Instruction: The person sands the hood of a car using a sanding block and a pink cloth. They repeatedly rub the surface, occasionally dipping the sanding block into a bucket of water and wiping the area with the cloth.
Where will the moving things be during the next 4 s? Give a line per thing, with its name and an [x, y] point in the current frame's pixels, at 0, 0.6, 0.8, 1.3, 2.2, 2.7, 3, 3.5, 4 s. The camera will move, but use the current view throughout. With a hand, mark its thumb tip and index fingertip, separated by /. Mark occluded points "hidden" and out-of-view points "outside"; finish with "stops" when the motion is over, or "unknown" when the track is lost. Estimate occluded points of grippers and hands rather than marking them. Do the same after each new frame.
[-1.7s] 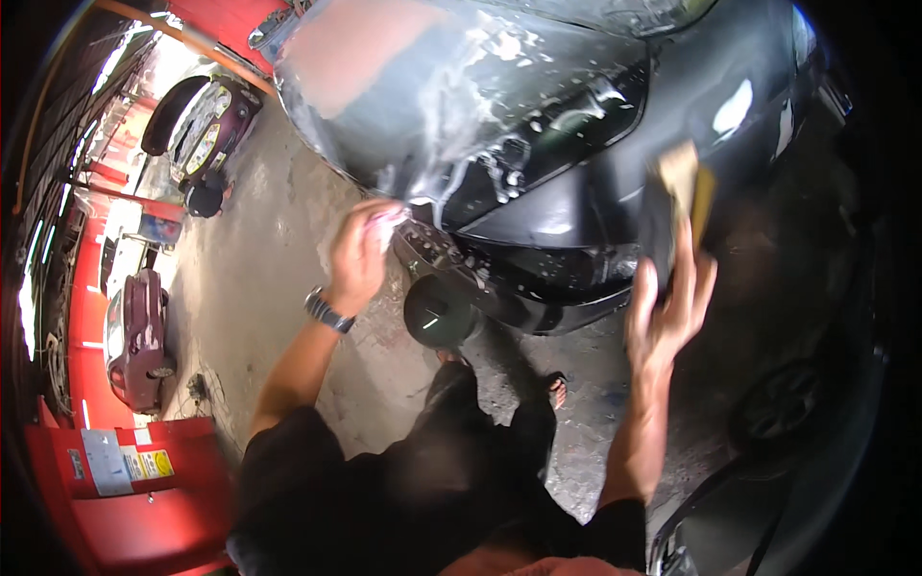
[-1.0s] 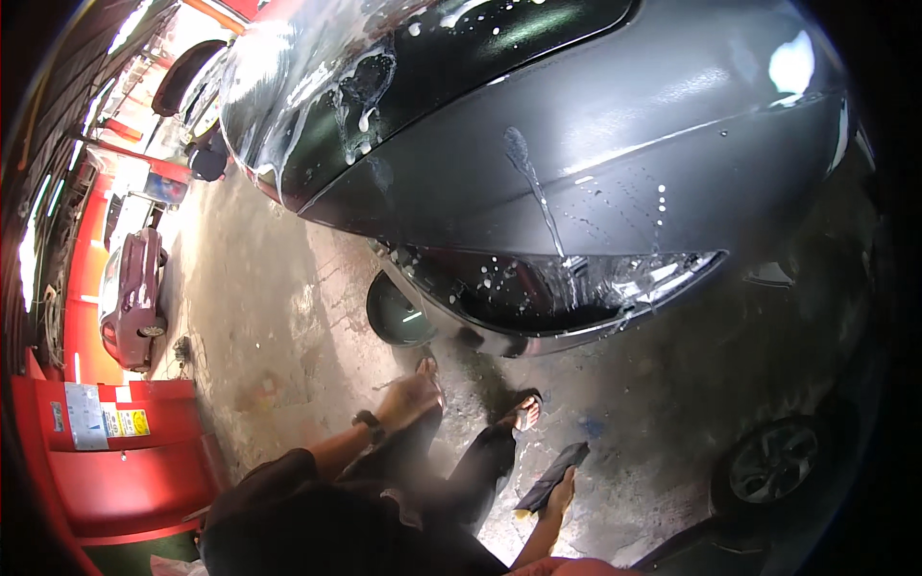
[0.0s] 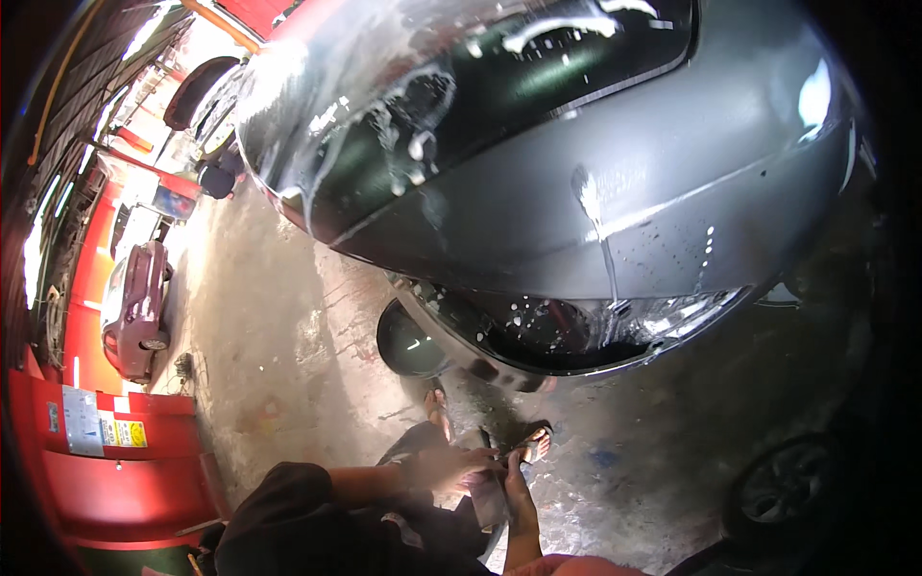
long black and yellow sanding block: [487, 487] [348, 369] [325, 406] [320, 476] [302, 459] [289, 427] [295, 434] [287, 457] hidden
left hand: [469, 492]/[497, 463] [353, 379]/[342, 364] [328, 405]/[320, 410] [335, 468]/[333, 485] [314, 448]/[313, 468] [296, 426]/[294, 445] [302, 433]/[301, 451] [314, 435]/[311, 451] [308, 370]/[299, 375]
right hand: [518, 454]/[482, 463] [262, 338]/[294, 218] [327, 100]/[334, 40] [342, 32]/[346, 9] [336, 24]/[350, 1] [340, 61]/[365, 19] [338, 69]/[367, 25] [319, 16]/outside [326, 42]/[347, 10]

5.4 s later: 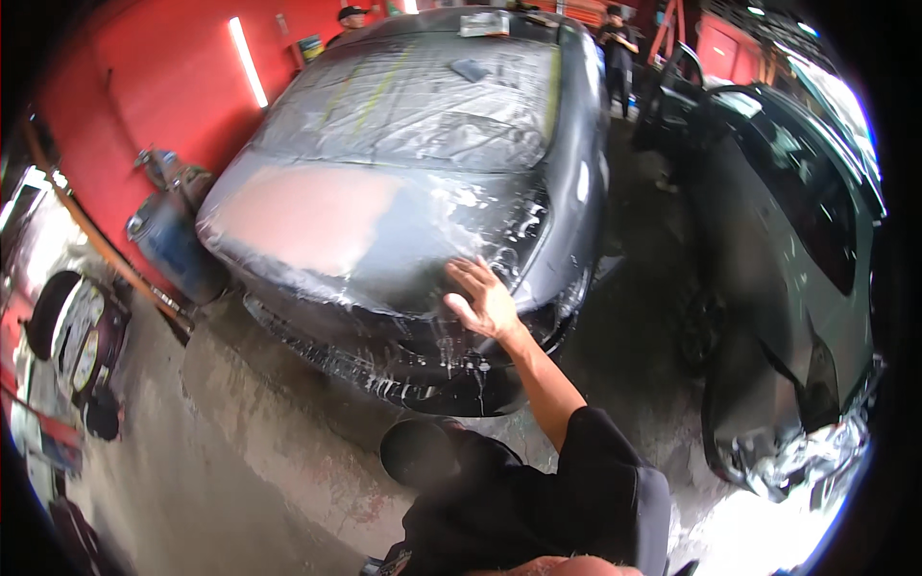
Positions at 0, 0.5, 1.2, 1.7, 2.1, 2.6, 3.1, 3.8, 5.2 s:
long black and yellow sanding block: [376, 567] [355, 536] [312, 449] [319, 437] [296, 440] [358, 462] [438, 466] [455, 449] [343, 210]
pink cloth: hidden hidden [334, 470] [332, 468] [304, 463] hidden hidden hidden [254, 240]
left hand: [379, 533]/[372, 548] [357, 528]/[354, 543] [286, 449]/[305, 434] [329, 460]/[338, 459] [324, 457]/[284, 450] [349, 458]/[345, 462] [428, 459]/[421, 458] [452, 461]/[457, 469] [258, 250]/[255, 240]
right hand: [447, 299]/[452, 265] [437, 303]/[444, 270] [354, 465]/[332, 436] [327, 426]/[344, 420] [276, 434]/[296, 428] [356, 456]/[353, 455] [424, 460]/[433, 462] [452, 463]/[454, 453] [333, 229]/[330, 205]

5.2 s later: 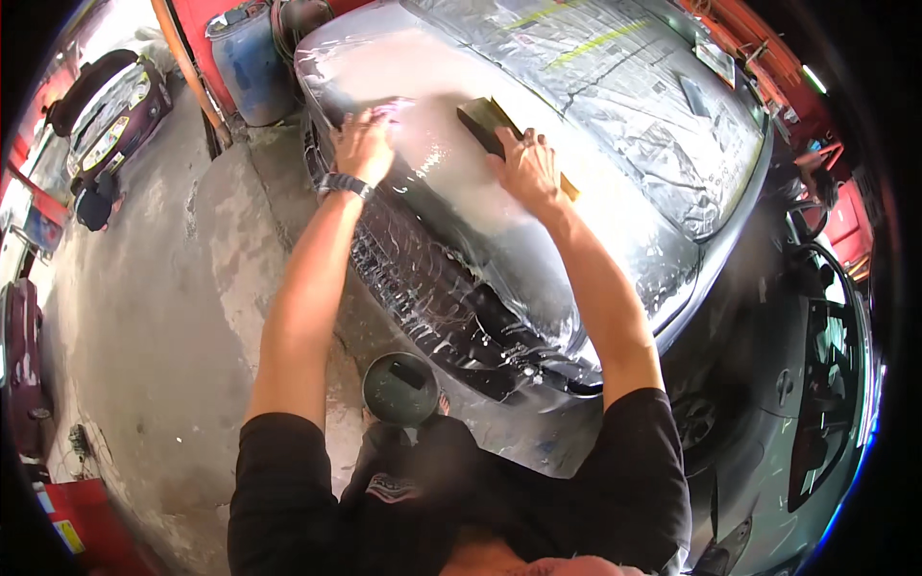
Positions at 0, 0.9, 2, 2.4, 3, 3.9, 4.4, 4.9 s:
long black and yellow sanding block: [516, 147] [487, 108] [519, 101] [519, 96] [516, 101] [521, 107] [534, 113] [537, 117]
pink cloth: [386, 111] [377, 98] [369, 100] stops
left hand: [385, 125]/[388, 111] [385, 107]/[379, 92] [375, 106]/[371, 95] [376, 108]/[373, 97] [369, 112]/[367, 99] stops
right hand: [492, 159]/[503, 131] [469, 116]/[474, 95] [497, 102]/[509, 83] [502, 98]/[514, 79] [498, 100]/[510, 84] [507, 107]/[518, 90] [521, 115]/[531, 95] [524, 121]/[533, 102]

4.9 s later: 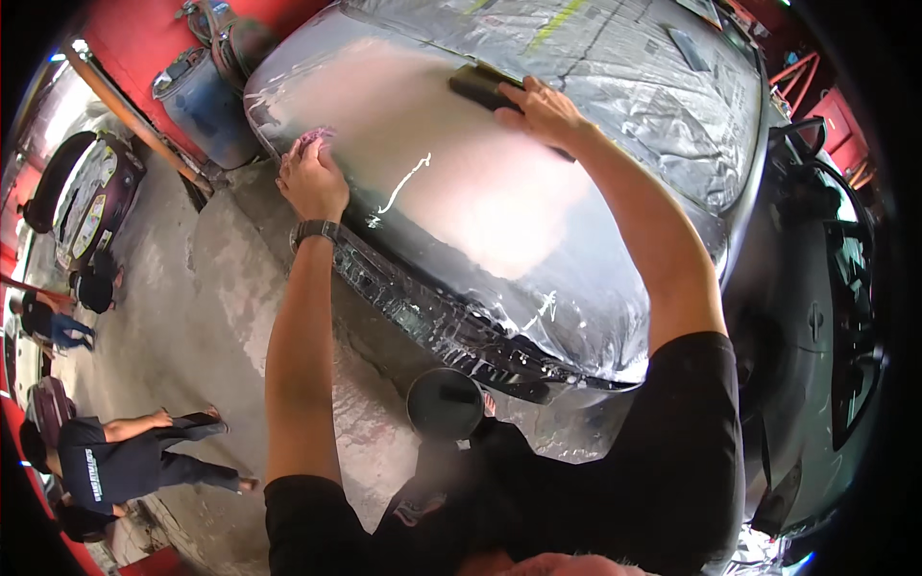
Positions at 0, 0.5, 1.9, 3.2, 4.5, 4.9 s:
long black and yellow sanding block: [514, 108] [505, 102] [476, 81] [550, 160] [500, 145] [467, 95]
right hand: [502, 117]/[505, 90] [489, 110]/[494, 80] [462, 87]/[466, 61] [553, 185]/[545, 143] [499, 166]/[486, 128] [454, 109]/[454, 81]

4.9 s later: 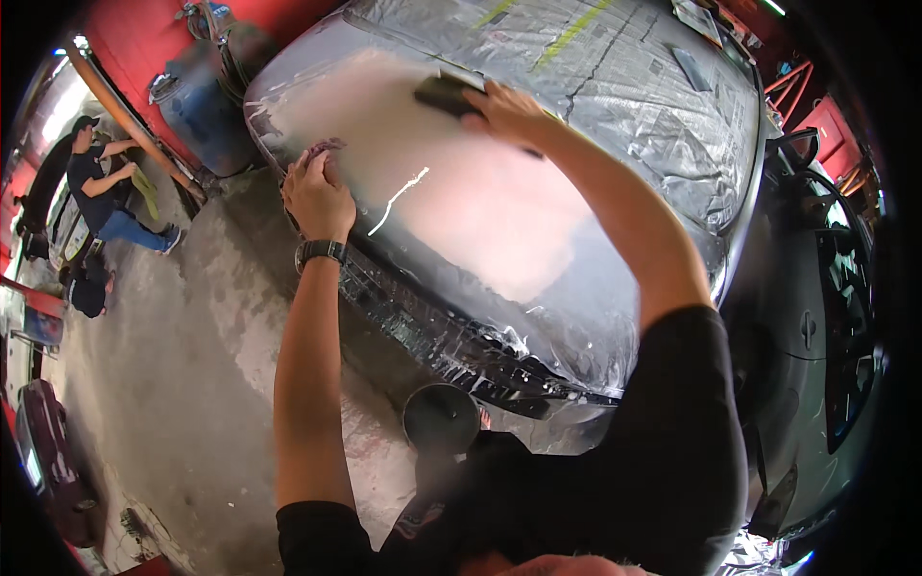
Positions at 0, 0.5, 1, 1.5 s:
long black and yellow sanding block: [480, 111] [485, 120] [506, 131] [509, 128]
right hand: [466, 124]/[466, 95] [471, 131]/[471, 100] [494, 145]/[494, 112] [498, 141]/[496, 108]

